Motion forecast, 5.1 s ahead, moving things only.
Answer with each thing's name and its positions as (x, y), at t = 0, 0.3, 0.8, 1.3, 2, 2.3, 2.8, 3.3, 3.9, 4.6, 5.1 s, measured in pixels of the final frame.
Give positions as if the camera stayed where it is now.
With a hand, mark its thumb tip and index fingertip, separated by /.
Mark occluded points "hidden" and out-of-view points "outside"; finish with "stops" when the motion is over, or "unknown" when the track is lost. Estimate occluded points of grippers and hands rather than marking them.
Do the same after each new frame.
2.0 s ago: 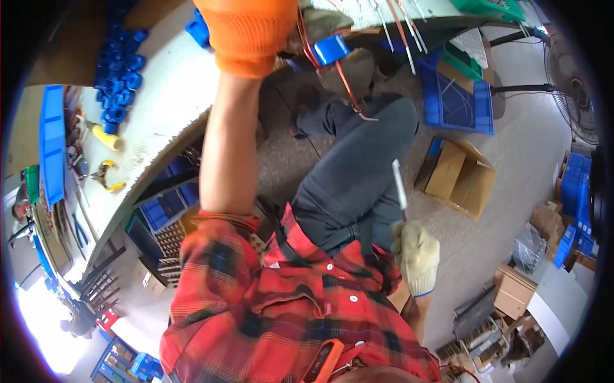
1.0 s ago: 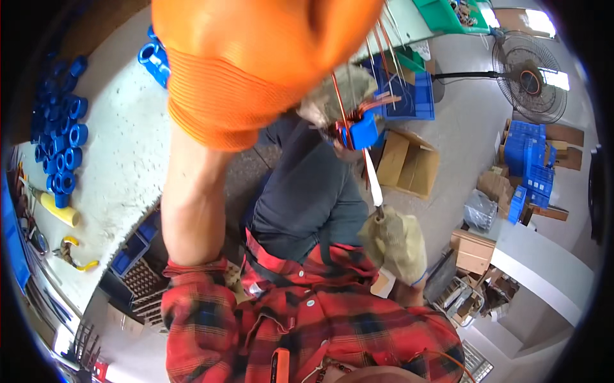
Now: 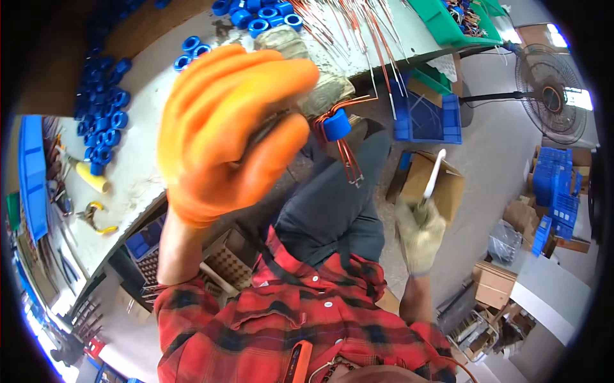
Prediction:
white-tipped hook tool with yellow handle: (428, 193) (348, 235) (409, 176) (352, 166) (354, 200) (302, 183) (297, 132) (293, 92) (391, 182) (527, 51) (472, 260)
blue ring core: (335, 125) (335, 125) (335, 125) (335, 125) (335, 125) (335, 125) (335, 125) (335, 125) (335, 125) (453, 19) hidden
bundle of copper wires: (322, 128) (325, 135) (326, 131) (328, 127) (301, 133) (266, 137) (276, 117) (317, 113) (353, 132) (452, 18) hidden
left hand: (255, 113)/(261, 60) (249, 155)/(250, 112) (380, 60)/(426, 5) (364, 28)/(343, 50) (291, 45)/(288, 22) (234, 105)/(229, 41) (354, 218)/(356, 179) (407, 220)/(400, 185) (328, 149)/(354, 97) (345, 145)/(347, 70) (183, 141)/(163, 113)
right hand: (397, 211)/(400, 204) (365, 154)/(355, 145) (386, 197)/(384, 191) (363, 190)/(353, 209) (358, 221)/(359, 225) (304, 207)/(304, 229) (335, 223)/(331, 222) (352, 206)/(349, 230) (372, 222)/(372, 227) (479, 47)/(460, 45) (444, 274)/(432, 256)

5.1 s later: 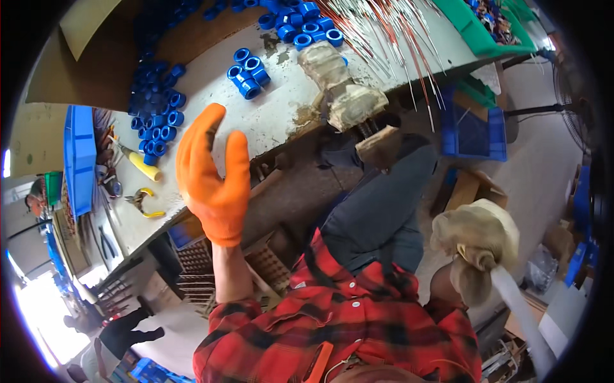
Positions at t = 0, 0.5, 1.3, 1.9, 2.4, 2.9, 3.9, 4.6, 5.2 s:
white-tipped hook tool with yellow handle: (499, 276) (523, 302) (482, 226) (401, 194) (377, 224) (426, 195) (456, 78) (497, 162) (479, 245)
blue ring core: hidden hidden hidden (370, 131) (382, 137) (383, 138) (385, 139) (389, 147) (389, 147)
bundle of copper wires: hidden hidden hidden hidden hidden hidden (422, 83) (454, 126) (440, 136)
thin metal vise handle: hidden hidden hidden (387, 183) (387, 183) (413, 152) (409, 154) stops
left hand: (243, 144)/(224, 117) (249, 105)/(239, 78) (253, 110)/(255, 88) (355, 154)/(350, 92) (369, 162)/(359, 101) (402, 171)/(390, 119) (373, 153)/(387, 123) (380, 217)/(391, 180) (442, 217)/(448, 198)
right hand: (472, 288)/(462, 269) (470, 296)/(475, 290) (447, 234)/(441, 215) (400, 215)/(387, 232) (390, 231)/(383, 251) (413, 209)/(400, 223) (440, 99)/(431, 105) (468, 172)/(459, 174) (448, 249)/(441, 249)

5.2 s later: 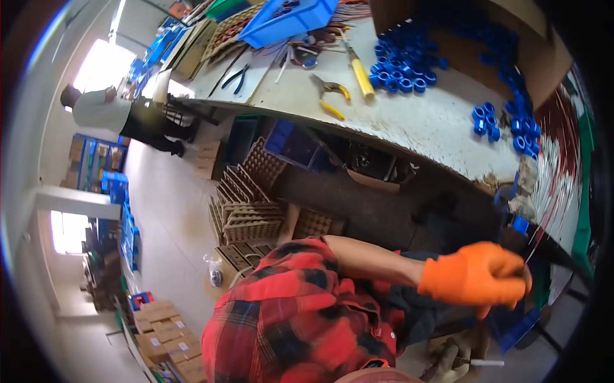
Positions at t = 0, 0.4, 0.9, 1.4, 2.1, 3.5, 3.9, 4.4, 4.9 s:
white-tipped hook tool with yellow handle: (472, 362) (486, 302) (476, 288) (488, 257) (468, 215) (544, 230) (541, 240) (535, 247) (492, 260)
bundle of copper wires: (531, 254) (476, 234) (467, 250) (457, 247) (441, 241) (523, 269) (522, 273) (519, 222) (473, 278)
left hand: (509, 292)/(512, 290) (480, 200)/(490, 202) (466, 258)/(471, 264) (475, 212)/(483, 212) (461, 184)/(467, 187) (519, 158)/(520, 148) (502, 160)/(500, 152) (501, 204)/(497, 197) (513, 215)/(497, 201)
right hand: (452, 346)/(448, 341) (461, 308)/(462, 296) (457, 283)/(453, 279) (459, 253)/(458, 248) (447, 225)/(445, 223) (524, 236)/(525, 227) (524, 238)/(522, 245) (509, 239)/(509, 234) (499, 266)/(508, 253)

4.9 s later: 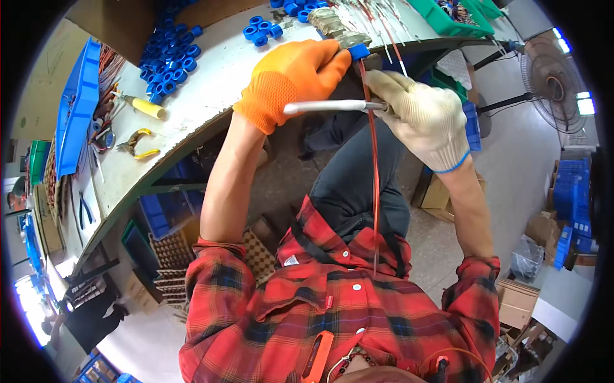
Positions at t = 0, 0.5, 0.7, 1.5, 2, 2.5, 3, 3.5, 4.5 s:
white-tipped hook tool with yellow handle: (366, 105) (390, 112) (398, 114) (378, 87) (375, 76) (381, 85) (382, 101) (405, 118) (429, 224)
bundle of copper wires: (371, 134) (352, 50) (351, 49) (351, 58) (349, 49) (353, 55) (348, 49) (353, 58) (375, 81)
left hand: (344, 63)/(324, 71) (347, 66)/(332, 72) (345, 66)/(333, 70) (343, 72)/(338, 73) (350, 62)/(342, 66) (341, 63)/(332, 69) (349, 74)/(338, 80) (349, 63)/(338, 69) (343, 65)/(333, 71)
right hand: (377, 103)/(371, 86) (365, 31)/(378, 35) (405, 128)/(398, 139) (388, 107)/(392, 115) (395, 93)/(399, 104) (387, 97)/(389, 114) (392, 141)/(390, 156) (412, 142)/(414, 145) (426, 221)/(420, 238)

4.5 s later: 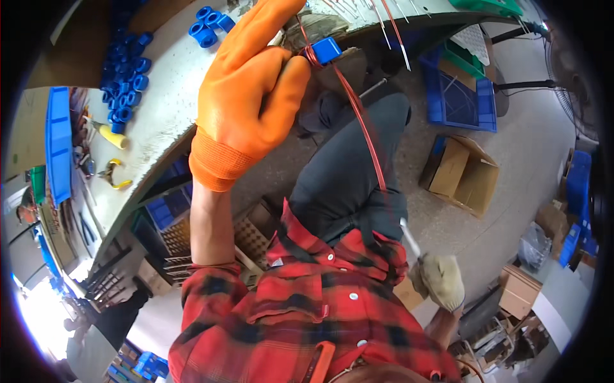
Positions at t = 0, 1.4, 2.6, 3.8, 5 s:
white-tipped hook tool with yellow handle: (418, 255) (353, 109) (382, 138) (404, 197) (338, 111)
bundle of copper wires: (350, 96) (313, 64) (326, 59) (288, 77) (313, 62)
left hand: (300, 78)/(287, 89) outside outside (383, 94)/(380, 96) outside
right hand: (414, 253)/(407, 267) (373, 141)/(370, 159) (393, 166)/(389, 179) (409, 213)/(405, 229) (352, 141)/(332, 172)

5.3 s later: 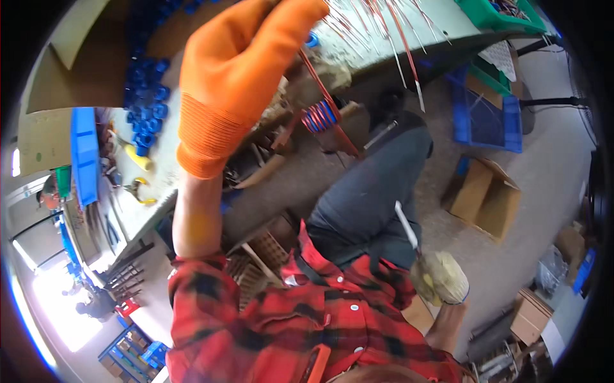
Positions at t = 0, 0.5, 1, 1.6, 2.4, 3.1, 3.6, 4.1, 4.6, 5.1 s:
white-tipped hook tool with yellow handle: (415, 247) (351, 150) (386, 223) (400, 210) (437, 233) (419, 169) (448, 136) (466, 152) (378, 180) (435, 178)
blue ring core: (320, 117) (320, 117) (320, 117) (320, 117) (334, 111) (350, 104) (359, 145) (357, 104) (358, 114) (358, 114)
bundle of copper wires: (324, 108) (333, 112) (359, 129) (352, 147) (423, 156) (415, 92) (341, 154) (319, 129) (315, 141) (327, 129)
left hand: (306, 19)/(323, 22) (275, 42)/(290, 28) (322, 41)/(345, 24) (347, 155)/(317, 30) (394, 142)/(431, 91) (366, 132)/(372, 88) (312, 161)/(328, 138) (338, 142)/(333, 117) (334, 158)/(314, 120) (306, 65)/(283, 29)
right hand: (415, 261)/(401, 272) (375, 193)/(362, 228) (390, 239)/(384, 259) (418, 207)/(421, 256) (445, 250)/(435, 264) (412, 206)/(403, 212) (384, 152)/(389, 136) (407, 160)/(409, 139) (364, 174)/(379, 170) (422, 192)/(416, 184)

